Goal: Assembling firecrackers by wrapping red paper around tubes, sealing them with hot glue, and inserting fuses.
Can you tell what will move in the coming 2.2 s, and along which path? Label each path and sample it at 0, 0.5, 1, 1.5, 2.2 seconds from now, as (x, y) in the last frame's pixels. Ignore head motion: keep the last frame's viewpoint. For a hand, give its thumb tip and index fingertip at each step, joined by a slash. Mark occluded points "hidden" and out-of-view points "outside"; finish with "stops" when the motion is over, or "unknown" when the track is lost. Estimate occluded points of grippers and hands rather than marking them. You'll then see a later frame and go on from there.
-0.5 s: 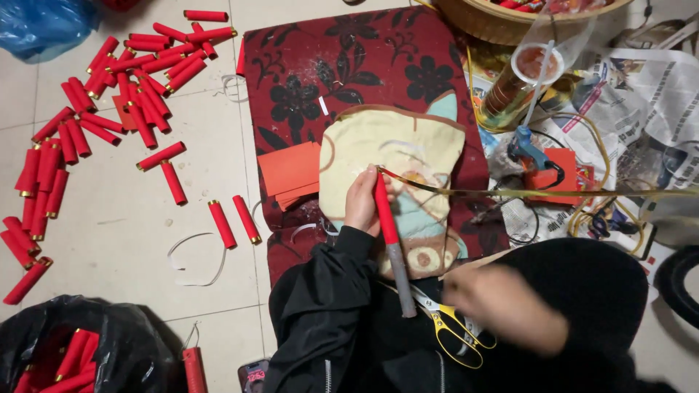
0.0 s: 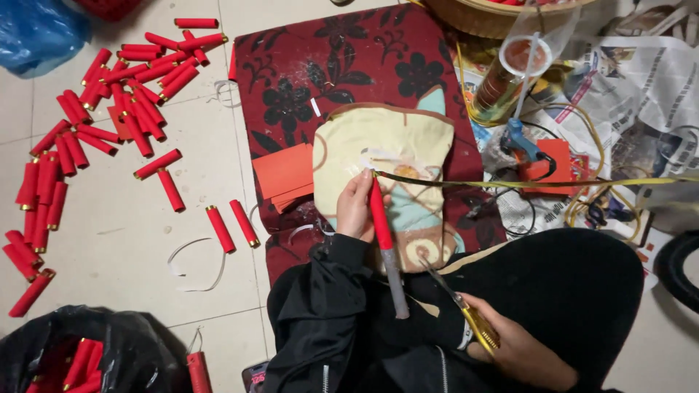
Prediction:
yellow-handled scissors: (465, 309) (411, 257) (426, 229) (436, 313) (433, 314)
gold foil tape strip: (530, 183) (531, 186) (561, 201) stops
left hand: (369, 171)/(375, 181) (368, 181)/(370, 183) (363, 183)/(377, 185) (364, 179)/(381, 180) (365, 180)/(365, 170)
right hand: (465, 346)/(459, 298) (396, 261)/(399, 224) (416, 242)/(418, 220) (439, 300)/(430, 281) (395, 237)/(391, 230)

